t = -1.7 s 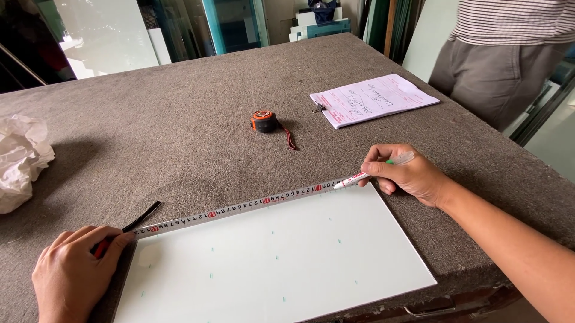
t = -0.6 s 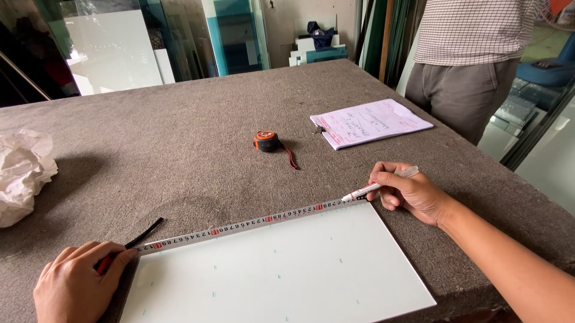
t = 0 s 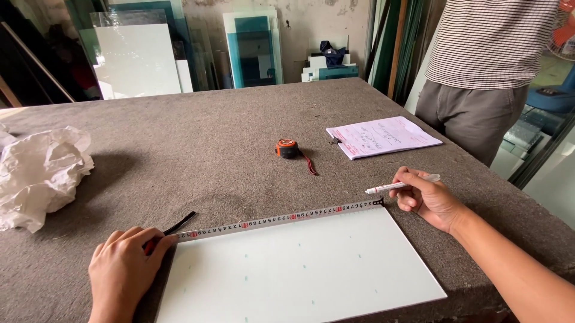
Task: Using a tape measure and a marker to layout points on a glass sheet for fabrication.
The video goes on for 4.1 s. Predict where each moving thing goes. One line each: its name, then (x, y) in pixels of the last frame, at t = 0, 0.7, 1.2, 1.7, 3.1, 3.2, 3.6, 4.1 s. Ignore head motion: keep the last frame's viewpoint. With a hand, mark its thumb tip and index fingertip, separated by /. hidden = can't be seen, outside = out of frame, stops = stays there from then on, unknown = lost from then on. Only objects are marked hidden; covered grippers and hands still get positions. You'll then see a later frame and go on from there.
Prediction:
white marker pen with green tip: (402, 185) (380, 198) (380, 199) (381, 200) (374, 201) stops
right hand: (396, 178)/(398, 184) (372, 193)/(381, 201) (370, 195)/(378, 202) (370, 195)/(378, 202) (366, 198)/(372, 204) (366, 197)/(373, 205) (366, 197)/(374, 205) (363, 198)/(369, 205)

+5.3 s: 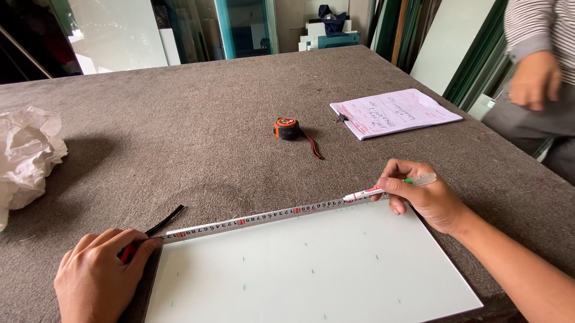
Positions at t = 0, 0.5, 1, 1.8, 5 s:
extended tape measure with red case and black strap: (257, 218) (255, 218) (255, 218) (256, 218) (192, 231)
left hand: (156, 240)/(146, 246) (156, 240)/(146, 247) (156, 240)/(147, 246) (158, 240)/(148, 247) (174, 234)/(166, 235)
right hand: (379, 183)/(384, 191) (372, 190)/(379, 197) (371, 189)/(380, 197) (369, 193)/(375, 199) unknown

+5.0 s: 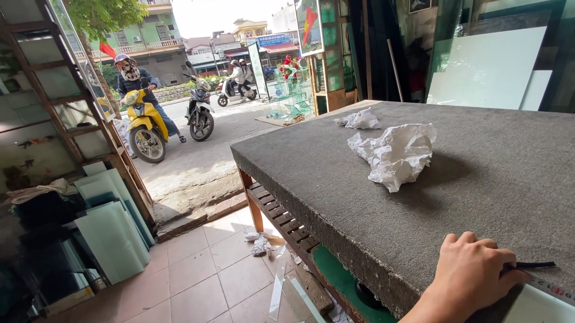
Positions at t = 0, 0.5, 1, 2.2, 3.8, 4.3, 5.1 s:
extended tape measure with red case and black strap: (550, 289) (558, 289) outside outside outside outside outside
left hand: (529, 277)/(507, 270) (539, 279)/(513, 270) (544, 279)/(517, 269) (517, 273)/(496, 266) (518, 273)/(497, 267) (506, 267)/(491, 260) (504, 271)/(487, 264)

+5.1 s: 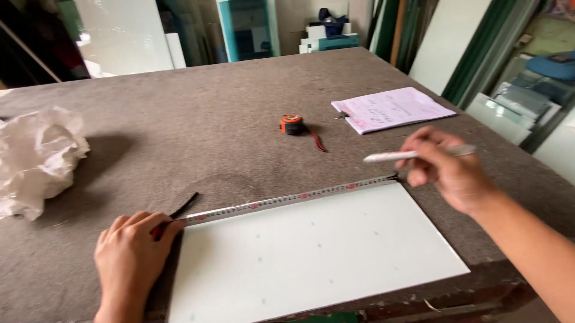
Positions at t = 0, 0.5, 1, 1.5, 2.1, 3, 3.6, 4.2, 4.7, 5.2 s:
white marker pen with green tip: (419, 154) (369, 179) (367, 181) (368, 181) (368, 179) (363, 181) (363, 180) (360, 180) stops
right hand: (416, 148)/(412, 154) (360, 177)/(363, 184) (357, 178)/(362, 185) (359, 178)/(362, 185) (359, 175)/(363, 183) (353, 177)/(358, 184) stops

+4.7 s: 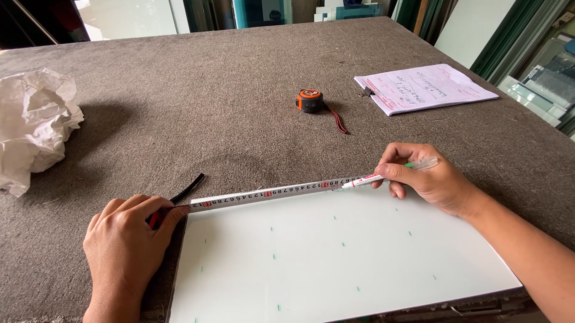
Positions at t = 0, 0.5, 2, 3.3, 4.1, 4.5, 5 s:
white marker pen with green tip: (389, 174) (389, 174) (381, 166) (377, 177) (377, 178) (374, 175) (372, 178)
right hand: (379, 170)/(382, 178) (378, 170)/(382, 178) (373, 162)/(373, 169) (369, 173)/(367, 180) (369, 174)/(367, 181) (367, 172)/(363, 178) (365, 175)/(362, 181)

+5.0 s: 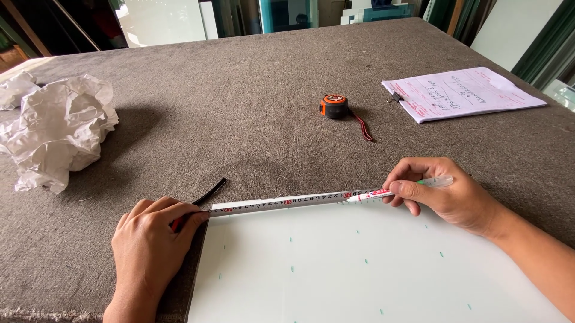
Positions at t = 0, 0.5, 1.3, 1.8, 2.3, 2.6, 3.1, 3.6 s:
white marker pen with green tip: (400, 190) (399, 190) (394, 183) (392, 186) (393, 188) (393, 187) (387, 187) (387, 188)
right hand: (392, 187)/(388, 193) (391, 187)/(387, 192) (386, 178)/(383, 185) (384, 184)/(381, 189) (384, 184)/(381, 191) (386, 183)/(383, 190) (380, 186)/(376, 189) (379, 187)/(374, 190)

